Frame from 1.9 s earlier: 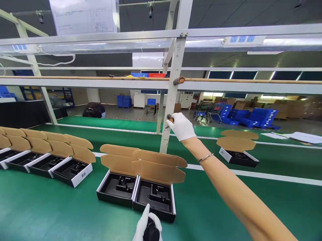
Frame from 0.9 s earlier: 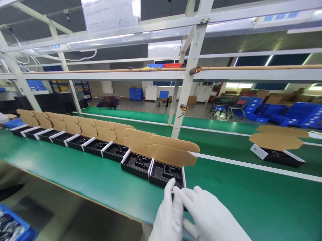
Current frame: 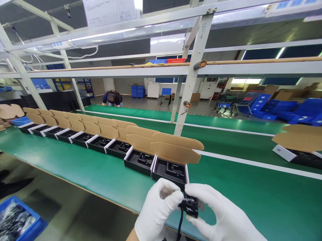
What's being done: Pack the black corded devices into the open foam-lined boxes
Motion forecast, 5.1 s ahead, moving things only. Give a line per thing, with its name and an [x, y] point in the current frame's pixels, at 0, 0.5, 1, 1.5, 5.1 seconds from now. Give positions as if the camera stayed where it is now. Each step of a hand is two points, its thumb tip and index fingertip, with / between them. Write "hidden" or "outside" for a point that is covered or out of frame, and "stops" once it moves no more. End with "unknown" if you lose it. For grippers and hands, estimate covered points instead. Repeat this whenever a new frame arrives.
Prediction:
black corded device: [189, 204] [180, 170] [175, 167] [173, 166] hidden
right hand: [190, 206]/[182, 190] [186, 172]/[182, 166] [176, 169]/[177, 170] [172, 163]/[174, 166] unknown

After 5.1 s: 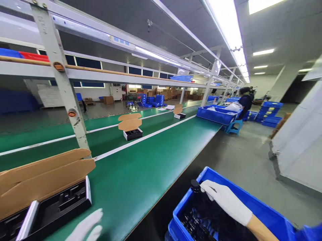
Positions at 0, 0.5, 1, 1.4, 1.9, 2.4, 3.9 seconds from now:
black corded device: [196, 188] [145, 205] [57, 233] [63, 228] [81, 224] [71, 231] [82, 181]
round orange-logo sticker: hidden hidden [80, 112] [63, 227] hidden hidden [85, 181]
right hand: [202, 183]/[203, 193] [95, 156]/[103, 159] [76, 114]/[80, 112] [67, 228]/[59, 228] [82, 231]/[66, 231] [79, 232]/[55, 229] [94, 174]/[90, 175]

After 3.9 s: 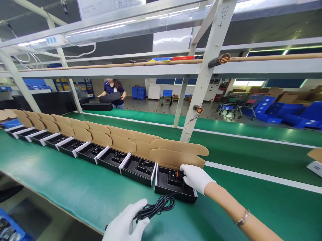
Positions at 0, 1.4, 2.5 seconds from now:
left hand: [141, 219]/[145, 202] [193, 188]/[187, 173] [176, 198]/[167, 188]
right hand: [188, 175]/[182, 173] [181, 178]/[183, 183] [178, 188]/[181, 188]

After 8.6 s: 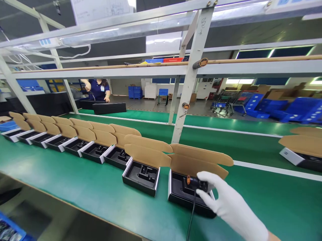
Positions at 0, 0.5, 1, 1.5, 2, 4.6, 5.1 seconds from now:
black corded device: [198, 183] [196, 184] [189, 200] [202, 193] [196, 187] hidden hidden
round orange-logo sticker: [189, 180] [194, 184] hidden hidden hidden hidden hidden
right hand: [201, 186]/[197, 176] [204, 184]/[205, 188] [192, 201]/[186, 201] [210, 183]/[198, 178] [207, 196]/[206, 197] unknown

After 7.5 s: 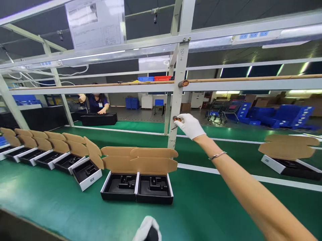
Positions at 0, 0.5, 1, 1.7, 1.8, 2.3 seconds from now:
black corded device: hidden outside outside outside outside [178, 182]
round orange-logo sticker: [179, 120] outside hidden hidden hidden hidden
right hand: [177, 121]/[178, 120] outside outside outside outside [180, 184]/[176, 176]

